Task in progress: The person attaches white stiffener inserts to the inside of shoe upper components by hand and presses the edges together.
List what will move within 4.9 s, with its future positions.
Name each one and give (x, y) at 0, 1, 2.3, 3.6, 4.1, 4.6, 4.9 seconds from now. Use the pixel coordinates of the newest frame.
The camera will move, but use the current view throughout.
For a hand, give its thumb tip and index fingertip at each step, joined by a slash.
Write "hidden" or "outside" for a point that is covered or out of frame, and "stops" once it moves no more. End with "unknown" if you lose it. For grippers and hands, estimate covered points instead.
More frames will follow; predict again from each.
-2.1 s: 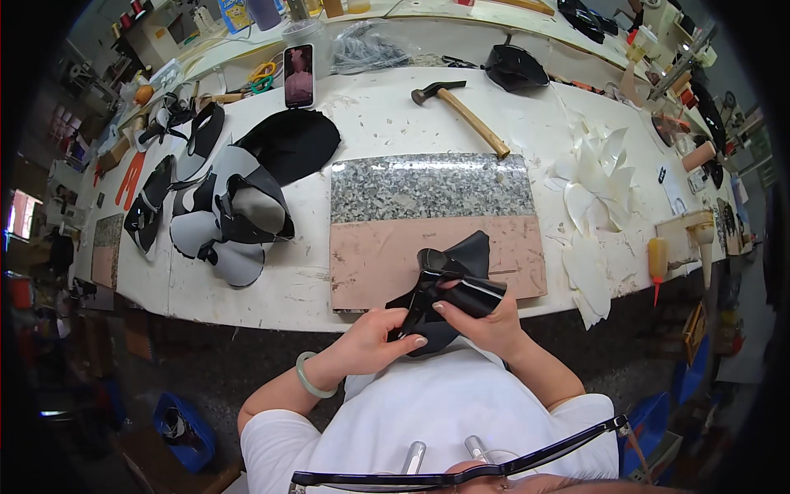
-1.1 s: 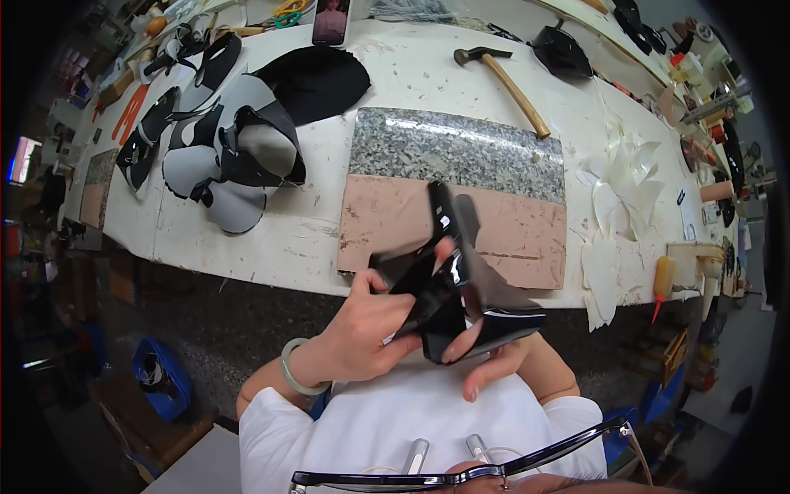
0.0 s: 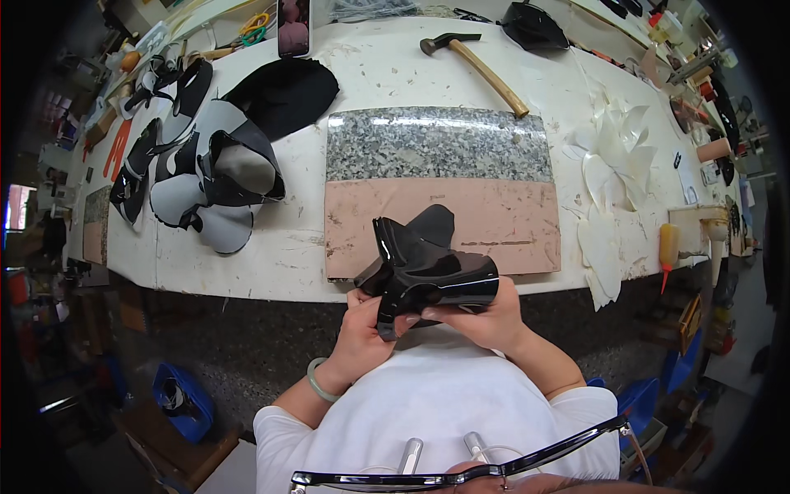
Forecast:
black patent shoe upper: (423, 272) (398, 192) (399, 179) (392, 191) (404, 192) (416, 147) (433, 147)
left hand: (415, 321)/(415, 312) (351, 188)/(373, 190) (306, 196)/(339, 183) (304, 202)/(339, 177) (328, 197)/(353, 177) (374, 139)/(393, 133) (411, 128)/(430, 138)
right hand: (432, 318)/(436, 285) (452, 183)/(468, 137) (458, 135)/(449, 135) (445, 187)/(411, 163) (467, 125)/(466, 110) (442, 193)/(450, 174) (461, 161)/(460, 160)

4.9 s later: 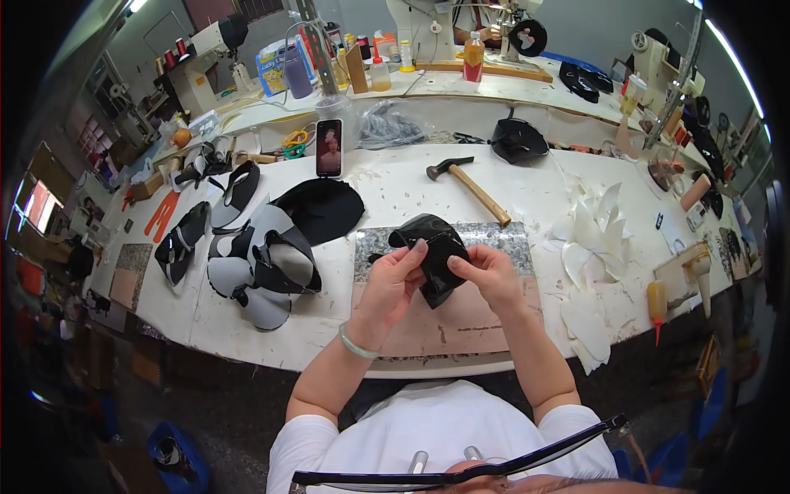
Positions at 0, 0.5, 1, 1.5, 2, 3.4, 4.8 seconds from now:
black patent shoe upper: (432, 256) (445, 247) (456, 256) (439, 259) (413, 250) (400, 268) (427, 266)
left hand: (417, 242)/(430, 250) (422, 238)/(438, 244) (449, 275)/(453, 273) (437, 269)/(440, 268) (366, 245)/(380, 243) (397, 263)/(397, 255) (402, 233)/(409, 244)
right hand: (452, 264)/(452, 264) (453, 263)/(469, 268) (475, 256)/(468, 256) (460, 257)/(461, 265) (460, 246)/(452, 230) (435, 295)/(432, 290) (445, 267)/(449, 274)

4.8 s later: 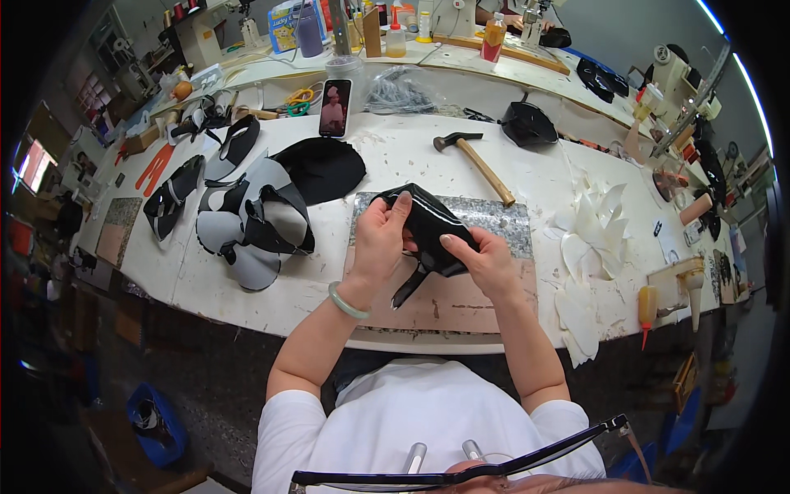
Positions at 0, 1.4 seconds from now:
left hand: (407, 197)/(412, 210) (431, 257)/(427, 251)
right hand: (447, 239)/(449, 247) (464, 225)/(457, 229)

